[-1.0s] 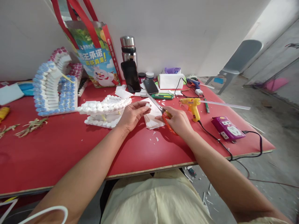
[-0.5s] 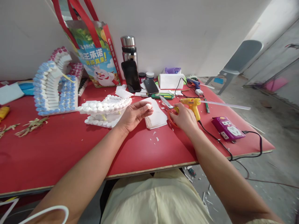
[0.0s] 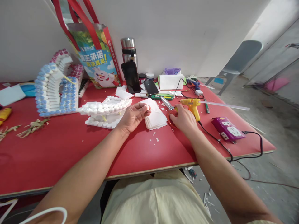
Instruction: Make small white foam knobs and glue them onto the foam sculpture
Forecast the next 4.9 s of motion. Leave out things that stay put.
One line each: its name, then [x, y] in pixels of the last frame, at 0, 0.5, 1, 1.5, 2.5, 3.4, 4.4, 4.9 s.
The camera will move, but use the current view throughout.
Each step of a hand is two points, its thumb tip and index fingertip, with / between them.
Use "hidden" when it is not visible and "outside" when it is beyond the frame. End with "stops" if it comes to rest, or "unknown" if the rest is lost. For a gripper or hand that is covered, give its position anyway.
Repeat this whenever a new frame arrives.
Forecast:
small white foam knob: [148, 108] [150, 109] [152, 111] [152, 111] [131, 110] hidden hidden hidden
left hand: [149, 107]/[148, 108] [153, 111]/[152, 107] [157, 113]/[155, 103] [155, 114]/[156, 105] [131, 110]/[133, 111] [130, 116]/[132, 116] [139, 115]/[132, 113] [141, 111]/[136, 112]
right hand: [172, 114]/[175, 108] [171, 112]/[175, 112] [151, 111]/[155, 118] [154, 107]/[156, 115] [163, 102]/[162, 107] [144, 119]/[136, 115] [139, 167]/[138, 141] [150, 162]/[157, 135]

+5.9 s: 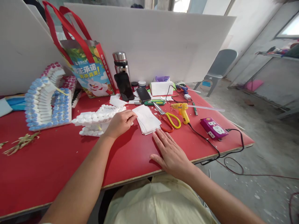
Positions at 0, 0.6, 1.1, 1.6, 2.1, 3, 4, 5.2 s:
left hand: [136, 116]/[136, 120] [137, 118]/[137, 122] [139, 118]/[141, 119] [145, 118]/[145, 120] [138, 117]/[135, 121] [135, 112]/[134, 111] [134, 110]/[133, 116] [137, 113]/[136, 119]
right hand: [149, 157]/[152, 135] [174, 158]/[179, 136] [235, 181]/[230, 182] [192, 145]/[195, 150] [138, 112]/[142, 117] [148, 121]/[148, 121] [151, 119]/[150, 120] [148, 128]/[147, 128]

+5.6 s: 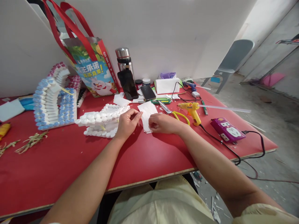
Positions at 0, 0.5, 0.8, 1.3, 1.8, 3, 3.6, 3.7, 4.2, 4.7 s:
thin white sheet: [148, 116] [149, 116] [147, 115] [149, 114] [171, 94] [147, 114] [135, 112] [133, 111] [135, 108] [134, 111]
left hand: [142, 113]/[140, 119] [148, 123]/[147, 124] [146, 123]/[149, 125] [147, 121]/[150, 122] [147, 122]/[150, 122] [141, 110]/[140, 109] [133, 108]/[134, 110] [134, 109]/[135, 111] [138, 111]/[141, 112] [137, 111]/[139, 113]
right hand: [154, 128]/[153, 129] [157, 121]/[156, 121] [158, 129]/[151, 122] [151, 122]/[151, 120] [177, 98]/[175, 97] [150, 115]/[154, 115] [159, 97]/[160, 94] [158, 99]/[160, 95] [156, 100]/[157, 96] [156, 99]/[155, 94]

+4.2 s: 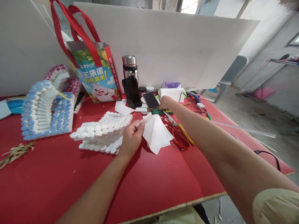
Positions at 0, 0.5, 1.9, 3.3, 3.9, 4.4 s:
scissors with red and yellow handles: [178, 128] [178, 128] [178, 128] [178, 128] [178, 128] [183, 132]
thin white sheet: [155, 132] [155, 133] [164, 149] [162, 145] stops
left hand: [146, 124]/[147, 124] [144, 124]/[146, 125] [161, 147]/[165, 152] [159, 142]/[161, 146] stops
right hand: [161, 110]/[162, 106] [161, 109]/[160, 103] [168, 120]/[163, 120] [163, 119]/[160, 119] [173, 124]/[168, 125] [180, 133]/[175, 134]

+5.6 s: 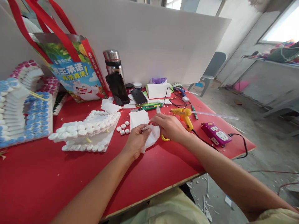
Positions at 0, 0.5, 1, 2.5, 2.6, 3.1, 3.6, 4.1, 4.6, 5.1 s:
scissors with red and yellow handles: [160, 122] [158, 115] [154, 114] [160, 118] [162, 118] [162, 116] [160, 110] stops
thin white sheet: [151, 136] [145, 136] [145, 136] [155, 142] [151, 142] [153, 141] [148, 131] [145, 132] [147, 126] [148, 125]
left hand: [156, 129]/[153, 129] [147, 128]/[144, 126] [143, 126]/[141, 124] [155, 132]/[159, 135] [148, 129]/[152, 131] [152, 134]/[155, 134] [140, 120]/[138, 117] [135, 119]/[134, 119] [131, 118]/[131, 117] [131, 121]/[132, 120]

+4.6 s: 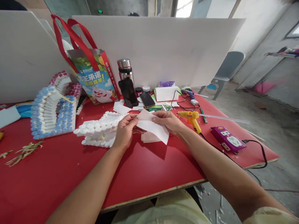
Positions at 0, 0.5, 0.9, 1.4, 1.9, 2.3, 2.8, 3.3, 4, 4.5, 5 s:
left hand: [139, 118]/[139, 117] [139, 120]/[140, 120] [138, 117]/[143, 118] [141, 119]/[143, 117] [137, 120]/[143, 119] [145, 122]/[146, 120] [146, 123]/[147, 121] [147, 123]/[146, 124] [140, 123]/[146, 122] [145, 122]/[145, 119] [143, 123]/[144, 120]
right hand: [153, 120]/[150, 116] [156, 117]/[156, 117] [157, 121]/[153, 121] [156, 120]/[152, 118] [157, 123]/[152, 124] [158, 120]/[155, 123] [155, 123]/[149, 121] [151, 122]/[150, 121] [154, 123]/[151, 121] [158, 116]/[154, 117] [155, 125]/[149, 121]

